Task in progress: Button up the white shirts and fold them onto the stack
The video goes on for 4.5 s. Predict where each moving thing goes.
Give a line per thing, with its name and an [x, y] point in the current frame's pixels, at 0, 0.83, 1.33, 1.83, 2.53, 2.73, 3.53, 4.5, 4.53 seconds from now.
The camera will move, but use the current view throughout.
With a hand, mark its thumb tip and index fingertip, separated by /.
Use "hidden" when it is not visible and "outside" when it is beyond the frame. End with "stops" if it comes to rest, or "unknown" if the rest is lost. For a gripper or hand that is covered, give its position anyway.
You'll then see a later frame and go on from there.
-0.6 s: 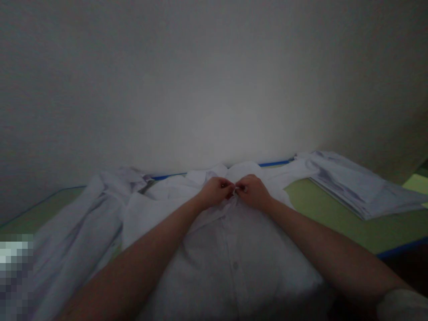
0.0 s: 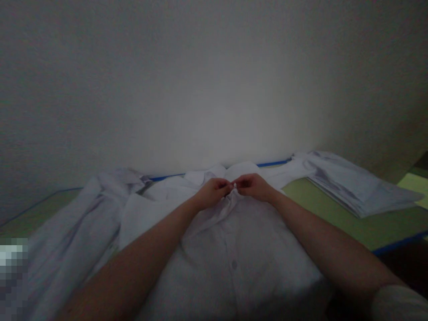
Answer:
white button-up shirt: [229, 246] [229, 243] [230, 243] [229, 243] [229, 239] [230, 239] [230, 236] [230, 232] [231, 232]
left hand: [233, 187]/[230, 195] [239, 191]/[236, 187] [246, 192]/[239, 195] [260, 228]/[256, 219] [229, 188]/[229, 173] [229, 195]/[231, 179] [223, 197]/[222, 193] [232, 179]/[227, 184] [231, 179]/[227, 184]
right hand: [238, 192]/[233, 187] [240, 189]/[237, 183] [277, 178]/[276, 169] unknown

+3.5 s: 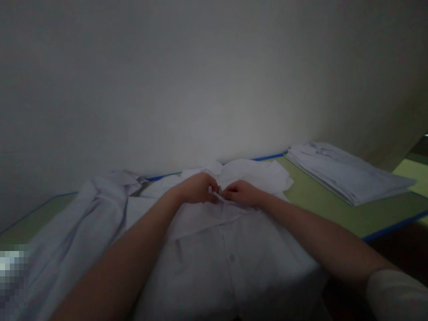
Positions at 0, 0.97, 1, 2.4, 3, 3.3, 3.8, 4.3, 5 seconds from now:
left hand: [218, 203]/[217, 198] [226, 183]/[222, 188] [226, 183]/[222, 188] [229, 180]/[225, 183] [229, 180]/[228, 180] [230, 183]/[229, 183] [228, 187]/[227, 188] [229, 190]/[226, 191] [222, 197]/[219, 191]
right hand: [224, 198]/[227, 203] [228, 182]/[228, 184] [229, 182]/[227, 184] [233, 181]/[230, 182] [231, 183]/[233, 183] [231, 186]/[237, 187] [231, 188]/[235, 188] [233, 188]/[236, 190] [230, 193]/[233, 193]

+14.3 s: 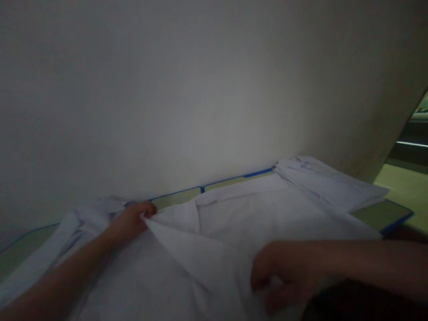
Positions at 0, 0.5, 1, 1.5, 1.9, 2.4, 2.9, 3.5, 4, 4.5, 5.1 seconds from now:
white button-up shirt: [234, 251] [231, 247] [233, 250] [233, 248] [226, 237] [219, 239] [224, 237] [220, 237] [218, 237] [217, 235] [216, 230]
left hand: [153, 220]/[150, 218] [153, 219]/[156, 219] [143, 228]/[152, 215] [144, 232]/[150, 216] [144, 211]/[153, 203] [145, 214]/[151, 211] [144, 218]/[152, 212] [142, 220]/[150, 213] [141, 227]/[155, 218] [141, 224]/[154, 211] [139, 227]/[153, 210]
right hand: [274, 292]/[259, 283] [273, 184]/[273, 185] [287, 187]/[286, 189] [276, 182]/[272, 179] [247, 174]/[248, 171] [205, 247]/[203, 241] [212, 278]/[192, 278] [241, 191]/[239, 191] [246, 189]/[246, 190] [192, 198]/[191, 192] [250, 175]/[247, 168]

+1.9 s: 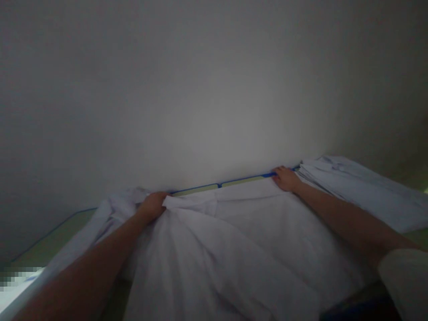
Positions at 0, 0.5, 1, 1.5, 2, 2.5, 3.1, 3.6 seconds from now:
white button-up shirt: [246, 246] [241, 250] [244, 245] [241, 246] [239, 245] [237, 242] [235, 237] [238, 244]
left hand: [165, 208]/[173, 200] [166, 211]/[171, 208] [165, 215]/[172, 210] [163, 217]/[170, 210] [162, 225]/[175, 217] [162, 221]/[174, 209] [160, 224]/[173, 208] [182, 266]/[196, 263]
right hand: [271, 178]/[272, 173] [229, 262]/[226, 252] [240, 307]/[216, 300] [264, 196]/[262, 196] [270, 194]/[269, 195] [212, 199]/[210, 192] [273, 178]/[269, 170] [216, 232]/[222, 230]

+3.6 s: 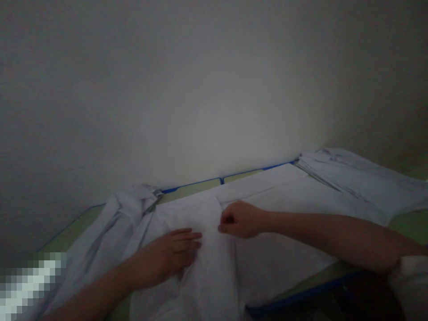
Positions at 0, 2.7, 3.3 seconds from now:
white button-up shirt: [244, 245] [234, 224] [234, 227]
left hand: [185, 267]/[200, 264] [201, 196]/[195, 188] [206, 200]/[200, 188]
right hand: [220, 232]/[227, 230] [244, 171]/[244, 168] [262, 179]/[265, 169]

